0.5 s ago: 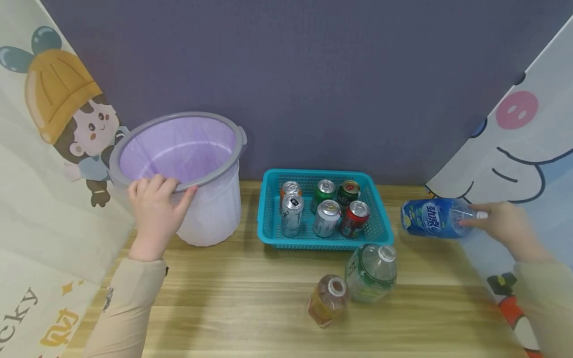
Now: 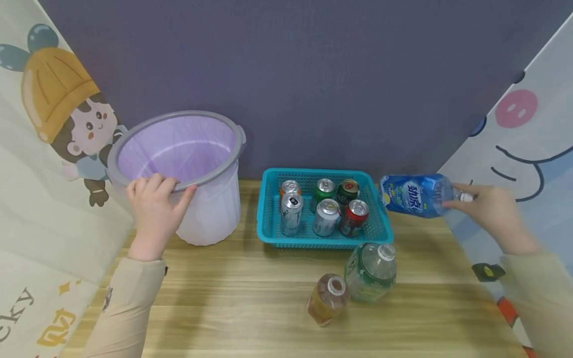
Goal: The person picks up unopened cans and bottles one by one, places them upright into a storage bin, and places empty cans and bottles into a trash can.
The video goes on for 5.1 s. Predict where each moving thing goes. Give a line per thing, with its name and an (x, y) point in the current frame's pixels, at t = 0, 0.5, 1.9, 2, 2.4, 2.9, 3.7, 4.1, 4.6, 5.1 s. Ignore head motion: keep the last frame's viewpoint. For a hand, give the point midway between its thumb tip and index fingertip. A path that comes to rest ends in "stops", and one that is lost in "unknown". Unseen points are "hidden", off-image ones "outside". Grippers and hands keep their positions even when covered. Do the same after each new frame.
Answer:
blue-labeled plastic bottle: (419, 195) (403, 190) (291, 146) (283, 150) (260, 160) (239, 144) (209, 144) (201, 142) (195, 144) (197, 156)
right hand: (453, 197) (442, 190) (344, 154) (340, 155) (319, 152) (299, 147) (257, 143) (229, 134) (228, 139) (222, 141)

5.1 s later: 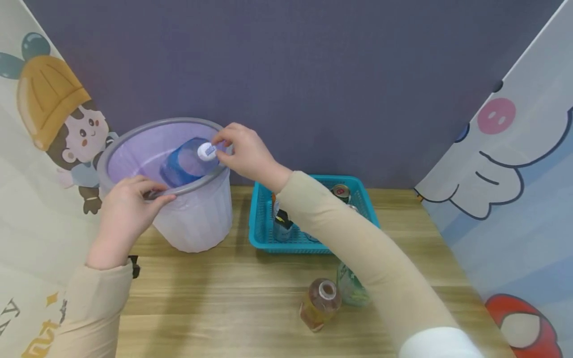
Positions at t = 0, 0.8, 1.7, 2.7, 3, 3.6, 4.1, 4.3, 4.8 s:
blue-labeled plastic bottle: (189, 162) (187, 179) stops
green-labeled plastic bottle: (352, 285) (352, 285) (352, 285) (352, 285) (352, 285) (352, 285) (352, 285) (365, 275) (366, 275)
right hand: (214, 147) (237, 168) (300, 215) (350, 249) (357, 254) (366, 258) (368, 265) stops

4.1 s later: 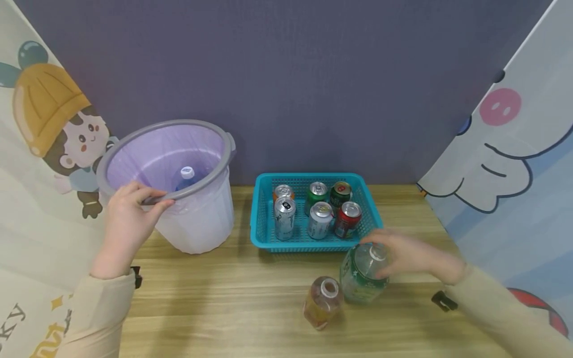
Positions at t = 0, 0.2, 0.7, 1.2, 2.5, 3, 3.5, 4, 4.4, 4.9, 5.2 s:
green-labeled plastic bottle: (364, 273) (364, 273) (366, 273) (365, 273) (364, 269) (365, 265) (363, 258) (361, 253) (355, 245) (343, 215) (336, 202)
right hand: (371, 263) (373, 265) (374, 264) (373, 263) (375, 254) (378, 244) (378, 235) (378, 226) (379, 218) (380, 203) (376, 193)

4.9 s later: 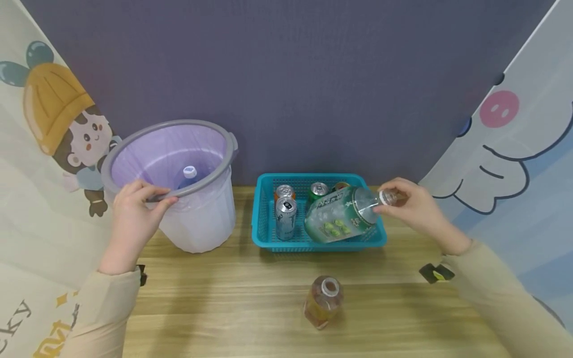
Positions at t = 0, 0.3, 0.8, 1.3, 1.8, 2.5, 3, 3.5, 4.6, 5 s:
green-labeled plastic bottle: (343, 214) (336, 201) (310, 167) (275, 140) (244, 145) (217, 148) (207, 150) (207, 150) (195, 169) hidden
right hand: (380, 203) (376, 193) (357, 164) (326, 145) (292, 148) (265, 155) (256, 152) (257, 150) (258, 150) (262, 155)

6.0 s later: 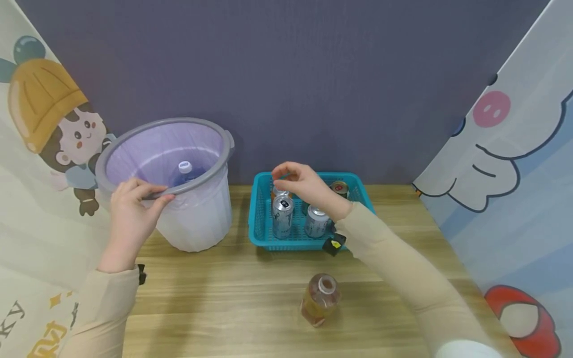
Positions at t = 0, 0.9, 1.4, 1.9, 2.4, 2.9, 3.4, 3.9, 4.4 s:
right hand: (274, 180) (292, 241) (304, 250) (324, 257) (337, 265) (328, 277) (327, 288) (329, 293) (330, 294)

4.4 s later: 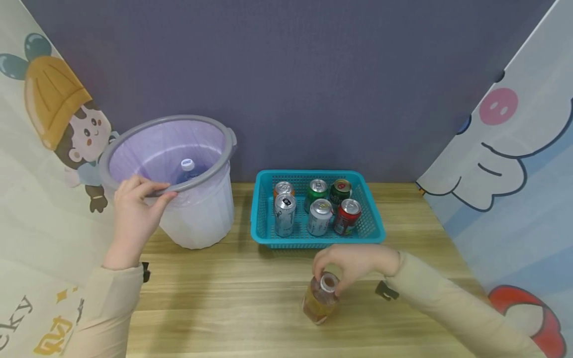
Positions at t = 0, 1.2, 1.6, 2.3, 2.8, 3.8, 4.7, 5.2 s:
red and gold labeled plastic bottle: (321, 297) (305, 278) (296, 247) (285, 194) (270, 172) (240, 154) (220, 147) (213, 148)
right hand: (331, 292) (327, 261) (327, 237) (328, 200) (315, 185) (276, 169) (254, 155) (250, 150)

